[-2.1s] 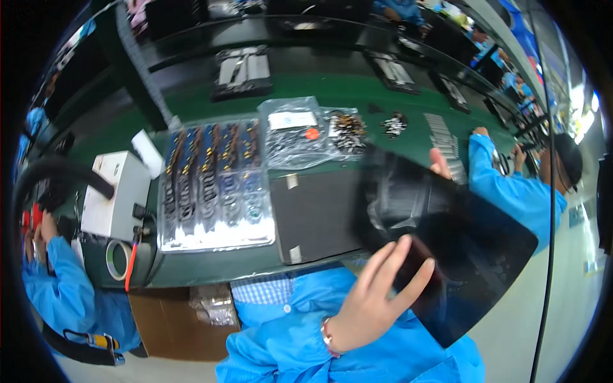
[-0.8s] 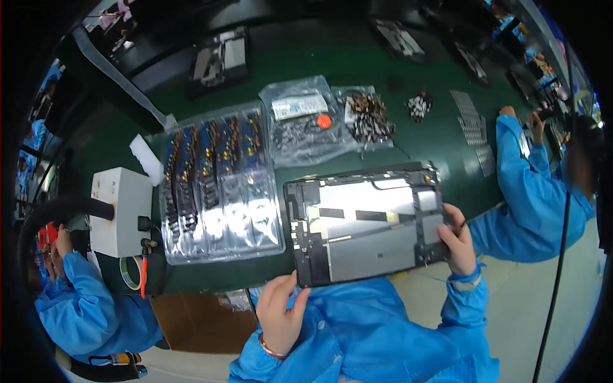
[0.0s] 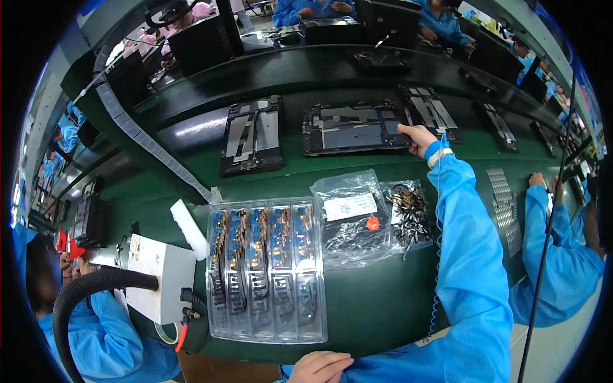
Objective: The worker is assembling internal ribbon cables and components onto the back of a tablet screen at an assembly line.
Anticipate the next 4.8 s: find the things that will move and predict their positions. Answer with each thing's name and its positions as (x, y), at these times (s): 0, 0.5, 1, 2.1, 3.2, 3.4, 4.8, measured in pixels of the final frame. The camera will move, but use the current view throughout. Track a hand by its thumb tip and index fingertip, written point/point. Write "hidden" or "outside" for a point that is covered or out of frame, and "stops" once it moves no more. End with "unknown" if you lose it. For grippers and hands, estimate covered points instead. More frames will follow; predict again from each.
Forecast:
tablet screen assembly: (356, 129) (330, 128) (317, 128) (293, 144) stops
tablet screen assembly: (431, 112) (431, 112) (431, 112) (407, 110) (350, 282) (388, 310) (386, 314)
black tweezers: hidden hidden hidden (446, 124) (476, 285) (473, 323) hidden
left hand: (339, 369)/(348, 361) (340, 367)/(352, 356) (339, 369)/(351, 355) (340, 364)/(348, 357) (355, 340)/(324, 295) (352, 363)/(335, 317) (339, 362)/(327, 346)
right hand: (396, 124)/(399, 133) (359, 110)/(348, 96) (347, 112)/(333, 104) (428, 126)/(431, 129) (425, 297)/(415, 299) (493, 307)/(452, 300) (435, 331)/(450, 306)

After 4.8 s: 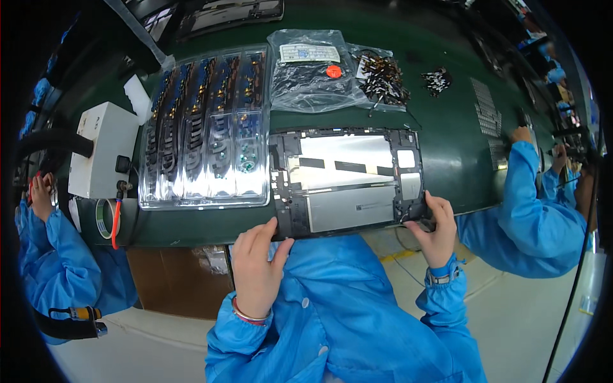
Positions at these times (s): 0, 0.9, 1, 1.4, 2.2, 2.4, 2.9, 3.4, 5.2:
black tweezers: hidden (350, 89) (346, 94) (354, 96) (352, 101) (350, 100) (457, 212) (141, 283) (386, 132)
left hand: (289, 246)/(273, 219) (329, 139)/(308, 115) stops
right hand: (406, 224)/(424, 192) (329, 97)/(327, 84) (328, 99)/(325, 85) (331, 101)/(326, 88) (331, 107)/(327, 94) (330, 106)/(325, 94) (437, 206)/(437, 197) (128, 299)/(130, 300) (372, 137)/(366, 125)

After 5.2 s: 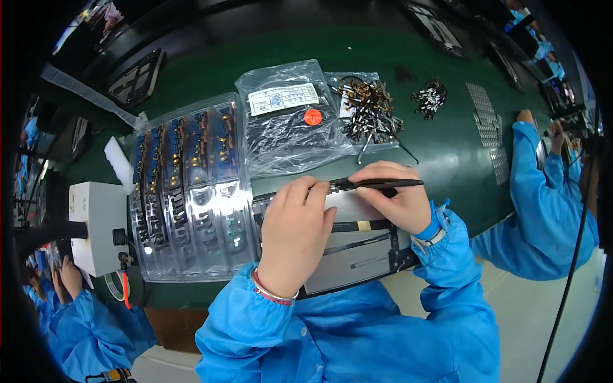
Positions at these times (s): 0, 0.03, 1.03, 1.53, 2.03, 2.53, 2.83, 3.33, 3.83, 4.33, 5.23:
black tweezers: (378, 183) (378, 184) (382, 184) (422, 165) (460, 273) (421, 304) (397, 313) (332, 281) (334, 304) (314, 337) (316, 325)
ribbon cable with small circuit board: hidden hidden hidden hidden hidden hidden hidden (275, 307) (291, 273) (279, 304) (275, 317)
left hand: (330, 213)/(330, 188) (327, 213)/(327, 187) (330, 214)/(321, 178) (330, 213)/(327, 183) (165, 157)/(164, 150) (176, 147)/(180, 140) (164, 147)/(165, 141) (272, 337)/(274, 335) (295, 314)/(293, 308) (265, 324)/(270, 326) (248, 308)/(236, 297)
right hand: (363, 190)/(356, 178) (363, 190)/(355, 179) (365, 191)/(356, 178) (394, 175)/(389, 171) (434, 267)/(433, 269) (394, 299)/(387, 301) (369, 308)/(361, 310) (300, 303)/(277, 291) (297, 303)/(295, 293) (294, 330)/(282, 321) (293, 331)/(281, 317)

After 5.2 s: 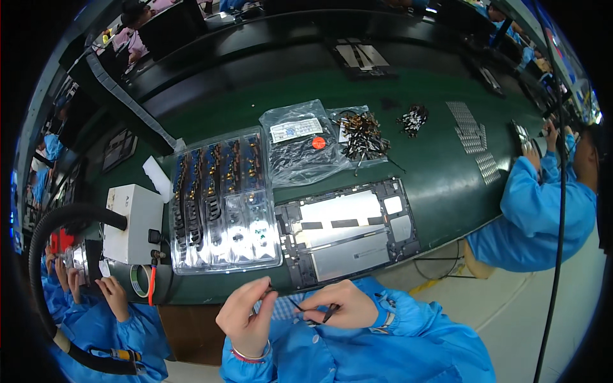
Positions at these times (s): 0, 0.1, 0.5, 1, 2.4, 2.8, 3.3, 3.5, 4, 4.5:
black tweezers: (329, 312) (333, 312) (349, 303) (361, 306) (445, 266) (361, 219) (357, 218) (372, 210) (429, 183) (402, 200)
ribbon cable with small circuit board: (292, 303) (296, 301) (307, 299) (313, 304) (402, 256) (341, 195) (350, 197) (354, 198) (371, 193) (374, 190)
left hand: (270, 294)/(261, 278) (272, 291)/(268, 282) (296, 310)/(291, 302) (309, 315)/(303, 311) (231, 263)/(233, 243) (329, 208)/(327, 170) (331, 205)/(336, 163) (332, 209)/(341, 170) (336, 223)/(346, 194) (343, 227)/(341, 221)
right hand: (308, 319)/(298, 305) (312, 319)/(301, 306) (319, 320)/(309, 300) (317, 310)/(314, 306) (406, 254)/(405, 250) (362, 203)/(351, 195) (363, 201)/(352, 193) (368, 196)/(362, 186) (407, 187)/(404, 182) (404, 194)/(396, 181)

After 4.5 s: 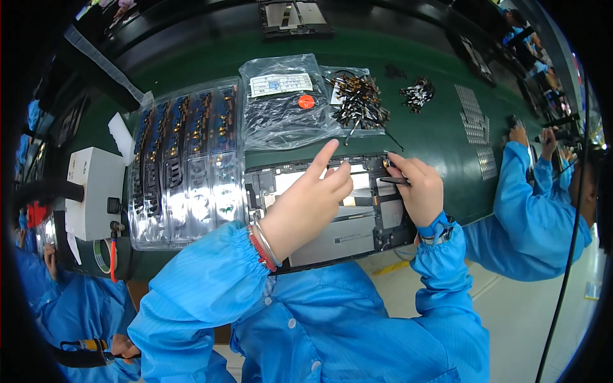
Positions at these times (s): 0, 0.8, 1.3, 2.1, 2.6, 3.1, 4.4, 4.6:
tablet screen assembly: (333, 213) (326, 212) (328, 227) (381, 257) (350, 243) (318, 211) (362, 88) (339, 23)
black tweezers: (395, 180) (348, 187) (349, 187) (386, 189) (422, 192) (351, 176) hidden hidden
ribbon cable with small circuit board: (364, 164) (333, 168) hidden hidden hidden hidden hidden hidden
left hand: (323, 202)/(321, 194) (338, 310)/(353, 293) (331, 265)/(338, 248) (370, 287)/(408, 269) (392, 272)/(393, 246) (357, 240)/(369, 236) (283, 285)/(278, 264) (247, 304)/(254, 290)
right hand: (397, 173)/(391, 157) (365, 177)/(339, 155) (359, 185)/(337, 171) (434, 147)/(433, 107) (415, 165)/(399, 119) (363, 180)/(342, 153) (452, 124)/(442, 111) (409, 46)/(407, 48)

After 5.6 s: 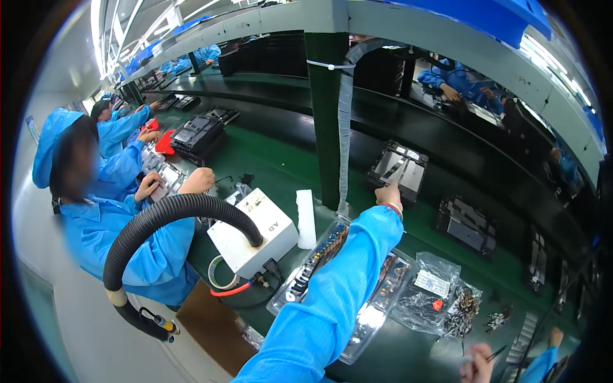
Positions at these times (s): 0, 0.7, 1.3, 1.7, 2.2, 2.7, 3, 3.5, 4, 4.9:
tablet screen assembly: (399, 170) (427, 357) (409, 365) (400, 368) stops
black tweezers: (494, 354) outside outside outside (431, 311) (422, 313) (446, 351) (258, 362) (237, 348) (444, 351)
left hand: (395, 179)/(391, 185) (382, 368)/(390, 350) outside/(370, 380) (382, 372)/(391, 353) (405, 336)/(405, 316) (405, 339)/(405, 317) (404, 339)/(405, 317) (224, 328)/(235, 325) (195, 328)/(202, 315) (410, 351)/(424, 339)
right hand: (477, 353)/(475, 343) (493, 376)/(481, 373) outside/(444, 382) (456, 372)/(449, 372) (419, 312)/(422, 302) (411, 315)/(412, 305) (429, 348)/(431, 339) (246, 364)/(241, 355) (224, 349)/(218, 341) (431, 350)/(433, 342)

